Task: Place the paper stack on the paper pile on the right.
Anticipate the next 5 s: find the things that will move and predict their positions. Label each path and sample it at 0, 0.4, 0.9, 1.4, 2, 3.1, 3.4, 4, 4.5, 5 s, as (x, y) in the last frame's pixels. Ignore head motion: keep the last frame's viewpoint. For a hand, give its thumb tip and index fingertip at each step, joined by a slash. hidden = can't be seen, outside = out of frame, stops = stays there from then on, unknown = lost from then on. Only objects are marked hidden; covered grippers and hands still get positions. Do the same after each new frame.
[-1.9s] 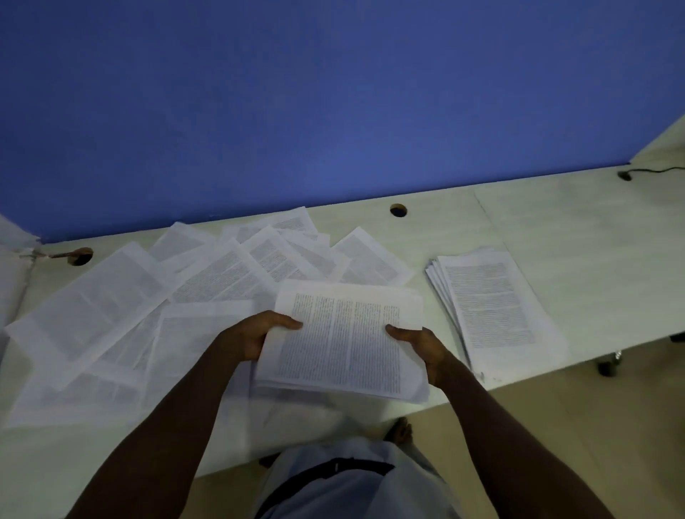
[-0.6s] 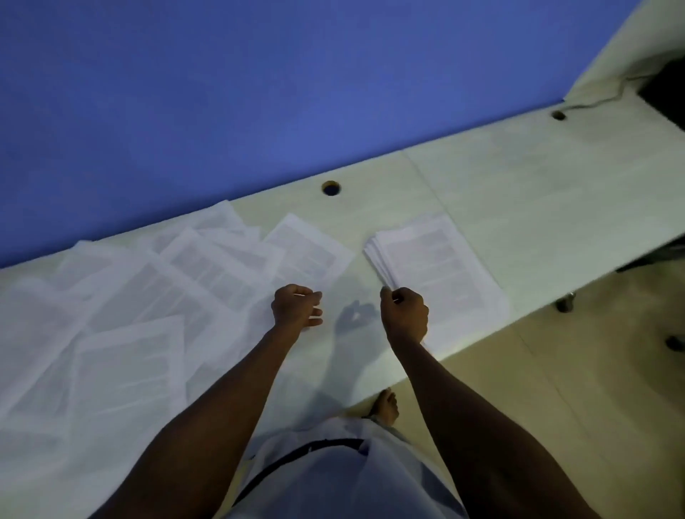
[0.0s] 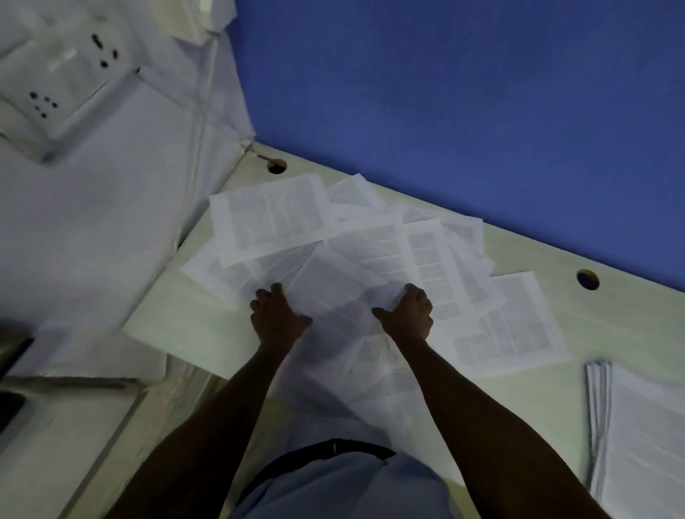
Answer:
stack of printed paper sheets: (326, 316) (349, 299) (350, 272) (381, 280) (402, 294) (407, 284) (433, 302) (501, 332) (458, 328) (436, 293)
left hand: (313, 321)/(277, 295) (317, 292)/(300, 291) (351, 287)/(314, 276) (354, 278)/(343, 269) (384, 281)/(377, 265) (392, 271)/(380, 255) (396, 289)/(388, 279) (479, 319)/(470, 280) (450, 308)/(450, 292) (421, 269)/(410, 274)
right hand: (371, 311)/(405, 294) (390, 287)/(409, 291) (399, 278)/(426, 285) (429, 272)/(453, 284) (410, 280)/(437, 289) (424, 283)/(437, 288) (454, 313)/(462, 319) (505, 336)/(528, 370) (499, 340)/(497, 323) (495, 346)/(487, 336)

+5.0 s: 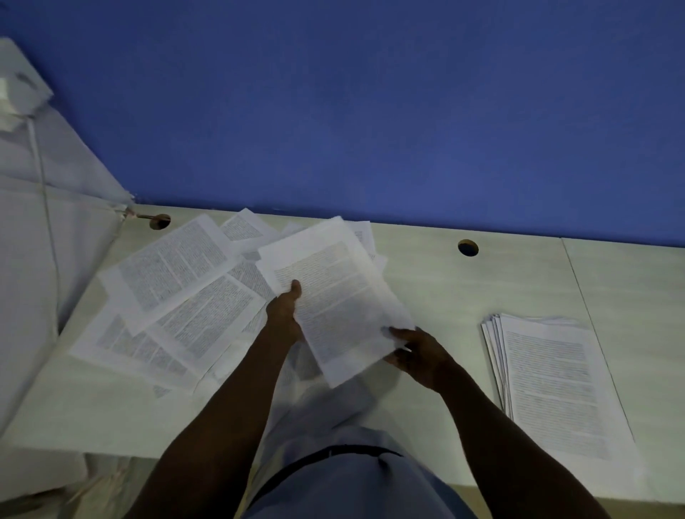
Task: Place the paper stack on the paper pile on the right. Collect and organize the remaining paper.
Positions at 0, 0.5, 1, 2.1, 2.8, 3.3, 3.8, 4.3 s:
stack of printed paper sheets: (334, 300) (348, 341) (353, 349) (550, 375) (606, 415) (432, 330) stops
stack of printed paper sheets: (169, 270) (169, 270) (169, 270) (169, 270) (169, 270) (169, 270) (169, 270) (211, 309)
left hand: (305, 282)/(303, 289) (282, 315)/(287, 308) (306, 340)/(304, 350) (488, 361)/(483, 346) (527, 380)/(501, 381) (393, 345)/(387, 352) (180, 361)/(164, 362) (153, 313)/(119, 346)
right hand: (384, 333)/(382, 325) (386, 357)/(388, 342) (396, 372)/(391, 361) (530, 404)/(533, 403) (604, 479)/(611, 506) (450, 361)/(450, 371) (260, 331)/(264, 319) (220, 315)/(243, 281)

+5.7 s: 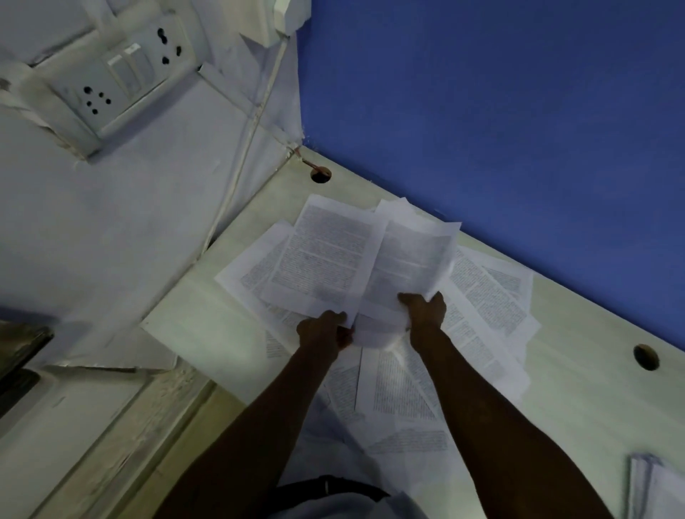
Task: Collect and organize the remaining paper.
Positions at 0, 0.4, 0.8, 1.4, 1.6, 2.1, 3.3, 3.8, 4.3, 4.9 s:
stack of printed paper sheets: (359, 268) (364, 282) (349, 279) (338, 289) (342, 293) (344, 306) (340, 305) (349, 307) (352, 313) (402, 308)
left hand: (351, 318)/(338, 320) (364, 332)/(348, 354) (293, 295)/(232, 299) (306, 279)/(268, 282) (326, 284)/(311, 291) (328, 298)/(320, 285) (313, 297)/(284, 289) (333, 310)/(305, 297) (326, 325)/(324, 307) (317, 302)/(322, 299)
right hand: (395, 295)/(412, 292) (417, 292)/(429, 299) (394, 287)/(414, 295) (377, 299)/(392, 287) (353, 304)/(388, 288) (371, 306)/(379, 295) (451, 322)/(475, 309) (420, 349)/(427, 326) (396, 277)/(395, 287) (433, 328)/(438, 329)

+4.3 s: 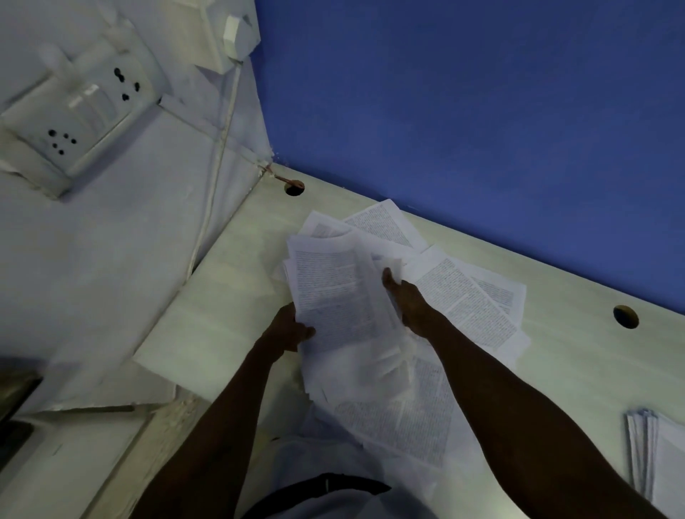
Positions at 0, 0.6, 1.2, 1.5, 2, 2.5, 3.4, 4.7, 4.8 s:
stack of printed paper sheets: (342, 316) (390, 305) (373, 293) (350, 281) (311, 265) (367, 278) (456, 349) (494, 385) (496, 386)
left hand: (318, 330)/(314, 313) (307, 309)/(311, 305) (269, 241)/(270, 262) (287, 241)/(284, 265) (264, 232)/(265, 240) (340, 297)/(345, 258) (460, 362)/(430, 368) (452, 367)/(444, 346) (458, 359)/(445, 342)
right hand: (378, 274)/(380, 284) (421, 318)/(427, 319) (412, 319)/(415, 314) (382, 298)/(380, 276) (343, 275)/(343, 257) (393, 293)/(392, 270) (492, 391)/(487, 383) (526, 409)/(516, 390) (529, 405)/(517, 388)

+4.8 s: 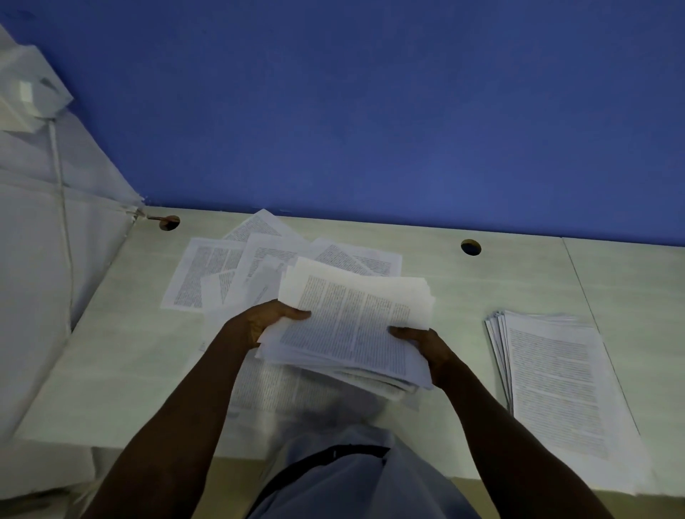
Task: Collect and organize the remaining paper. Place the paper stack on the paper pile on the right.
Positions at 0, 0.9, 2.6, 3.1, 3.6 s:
stack of printed paper sheets: (351, 325) (393, 330) (554, 374) stops
stack of printed paper sheets: (273, 396) (273, 396) (305, 377) (274, 325) (323, 283)
left hand: (314, 314)/(314, 307) (373, 317)/(369, 306) (265, 392)/(244, 407) (270, 354)/(269, 372) (326, 310)/(317, 308)
right hand: (388, 334)/(387, 326) (407, 351)/(401, 337) (326, 339)/(324, 314) (306, 320)/(313, 299) (334, 301)/(363, 270)

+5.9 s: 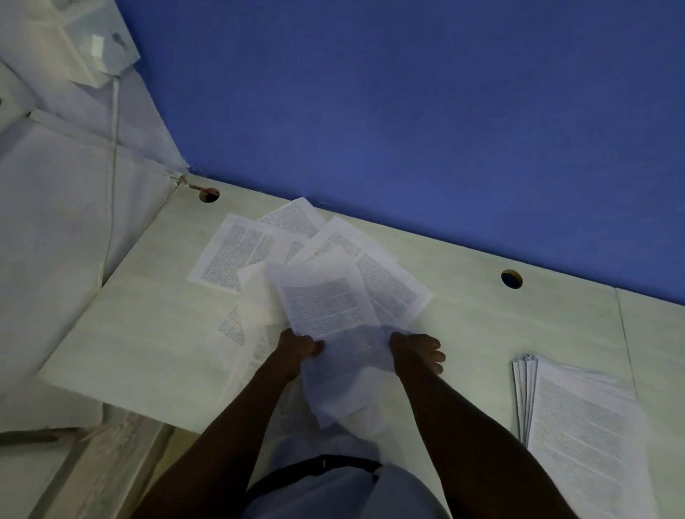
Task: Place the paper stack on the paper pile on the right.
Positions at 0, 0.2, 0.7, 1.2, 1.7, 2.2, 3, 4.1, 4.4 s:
stack of printed paper sheets: (334, 332) (343, 336) (333, 346) (345, 351) (347, 345) (354, 339) (350, 348) (375, 323) (391, 322)
left hand: (327, 344)/(314, 332) (334, 347)/(327, 329) (305, 360)/(308, 336) (328, 349)/(328, 332) (334, 334)/(321, 323) (324, 328)/(314, 323) (333, 343)/(330, 330) (345, 296)/(349, 310) (343, 274)/(344, 285)
right hand: (391, 325)/(404, 341) (389, 318)/(408, 338) (424, 341)/(422, 340) (401, 339)/(397, 338) (412, 334)/(425, 333) (410, 350)/(416, 358) (413, 340)/(414, 337) (402, 333)/(408, 326) (426, 323)/(426, 320)

